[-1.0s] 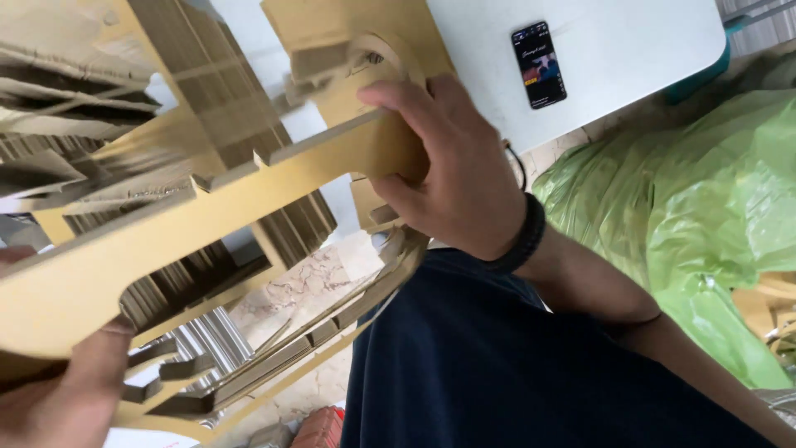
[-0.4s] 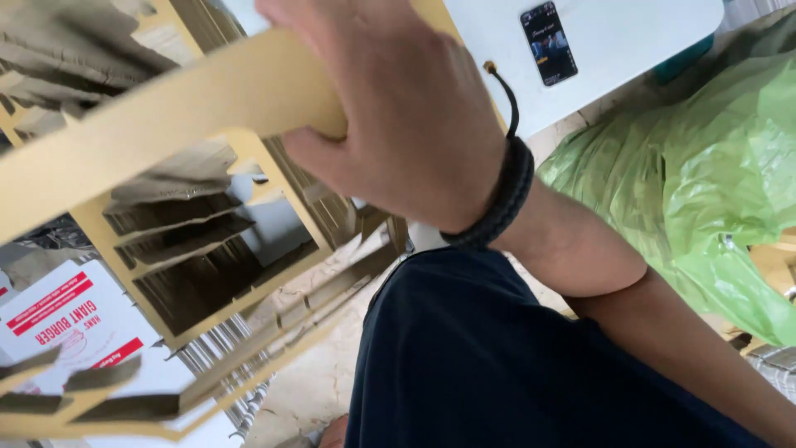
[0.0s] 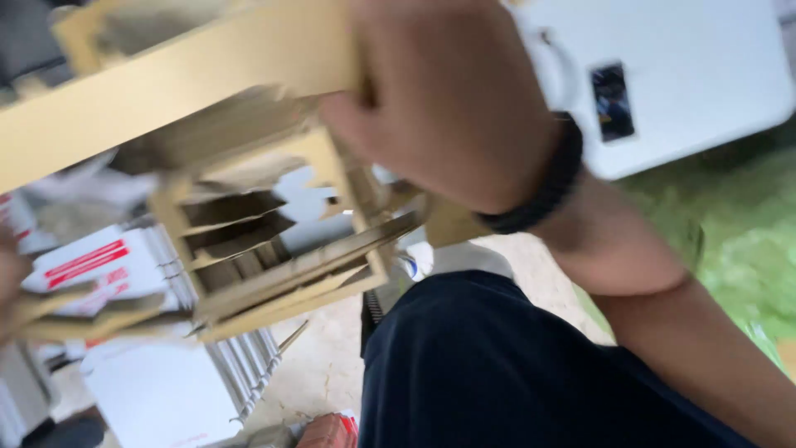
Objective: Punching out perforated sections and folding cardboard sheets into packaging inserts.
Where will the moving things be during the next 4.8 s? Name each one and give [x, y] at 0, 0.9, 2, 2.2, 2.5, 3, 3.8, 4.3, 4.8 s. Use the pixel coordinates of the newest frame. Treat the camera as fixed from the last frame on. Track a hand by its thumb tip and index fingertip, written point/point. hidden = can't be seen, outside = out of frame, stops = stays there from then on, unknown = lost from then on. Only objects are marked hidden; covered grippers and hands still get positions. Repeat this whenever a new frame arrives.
bunch of punched-out brown cardboard frames: [174, 85] [128, 72] [251, 151] [249, 149] [239, 146] stops
bunch of printed die-cut brown cardboard blanks: [458, 198] [458, 198] [458, 198] [458, 198] [458, 198] [493, 181] [479, 209] [525, 123] outside
left hand: [16, 200]/[37, 197] outside [186, 195]/[186, 169] [195, 195]/[185, 169] [196, 206]/[46, 146] [363, 334]/[369, 333] [481, 229]/[463, 230] [519, 139]/[490, 125] [572, 48]/[547, 64]
right hand: [330, 76]/[342, 54] [339, 51]/[386, 18] [305, 154]/[312, 106] [306, 152]/[313, 105] [327, 130]/[330, 57] [515, 151]/[515, 141] [485, 161]/[488, 147] [623, 29]/[609, 20] [665, 17]/outside

